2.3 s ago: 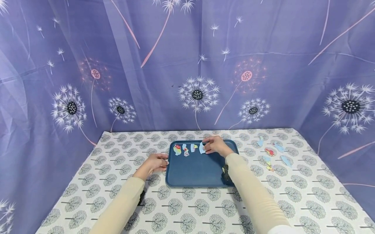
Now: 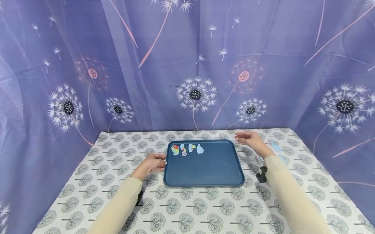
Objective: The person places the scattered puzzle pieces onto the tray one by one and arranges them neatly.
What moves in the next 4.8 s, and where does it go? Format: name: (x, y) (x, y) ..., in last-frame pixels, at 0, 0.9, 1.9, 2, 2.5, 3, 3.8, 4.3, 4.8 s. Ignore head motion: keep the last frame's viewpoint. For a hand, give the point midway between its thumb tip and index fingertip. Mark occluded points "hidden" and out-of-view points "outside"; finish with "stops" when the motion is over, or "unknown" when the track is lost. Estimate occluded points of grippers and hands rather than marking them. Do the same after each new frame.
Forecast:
blue and yellow puzzle piece: (265, 162) (265, 162) (265, 162) (265, 162) (262, 162) (255, 155) (240, 146) (227, 144) (216, 144)
right hand: (237, 136) (267, 153) (266, 160) (266, 160) (264, 158) (258, 152) (244, 143) (232, 140) (221, 141)

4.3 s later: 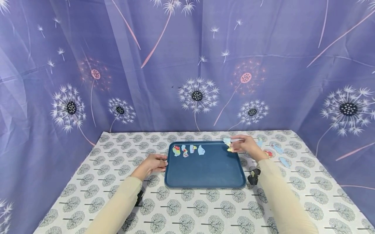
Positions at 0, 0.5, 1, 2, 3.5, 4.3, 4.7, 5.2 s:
blue and yellow puzzle piece: (229, 145) (218, 146) (212, 148) (208, 150) stops
right hand: (234, 142) (223, 143) (215, 145) (212, 147) (245, 135) (270, 144) (271, 149) (271, 152)

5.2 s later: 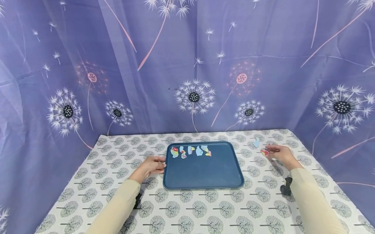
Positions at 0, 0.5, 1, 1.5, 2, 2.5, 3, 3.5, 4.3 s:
red and yellow puzzle piece: (265, 153) (265, 152) (261, 149) (252, 143) (238, 140) (225, 139) (216, 142) (213, 146) (211, 147)
right hand: (268, 152) (267, 150) (264, 147) (255, 143) (243, 139) (229, 138) (220, 142) (217, 145) (215, 146)

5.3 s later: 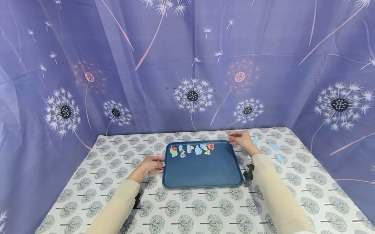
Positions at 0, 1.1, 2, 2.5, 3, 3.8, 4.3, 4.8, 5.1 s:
narrow light blue puzzle piece: (281, 159) (281, 159) (279, 158) (278, 157) (275, 157) (257, 147) (241, 143) (226, 142) (221, 143)
right hand: (231, 136) (268, 142) (281, 157) (281, 157) (278, 154) (261, 144) (245, 141) (229, 139) (224, 140)

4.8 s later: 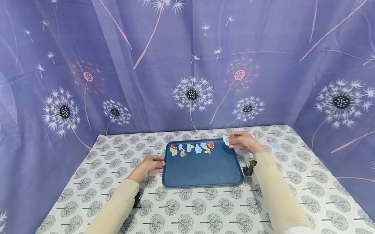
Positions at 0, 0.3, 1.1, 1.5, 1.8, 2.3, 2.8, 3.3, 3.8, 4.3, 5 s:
narrow light blue puzzle piece: (226, 140) (221, 142) (218, 145) stops
right hand: (229, 137) (224, 139) (220, 143) (221, 143) (221, 142) (229, 136) (251, 132) (272, 135) (277, 140) (276, 144) (275, 144)

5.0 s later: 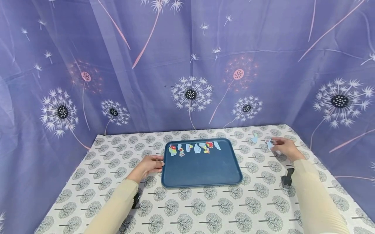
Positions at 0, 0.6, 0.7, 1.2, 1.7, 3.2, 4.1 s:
light blue puzzle piece with pink tip: (270, 144) (269, 145) (267, 144) (257, 143) (245, 142) (186, 152) (171, 164)
right hand: (274, 143) (274, 142) (273, 141) (263, 139) (251, 139) (191, 149) (176, 161)

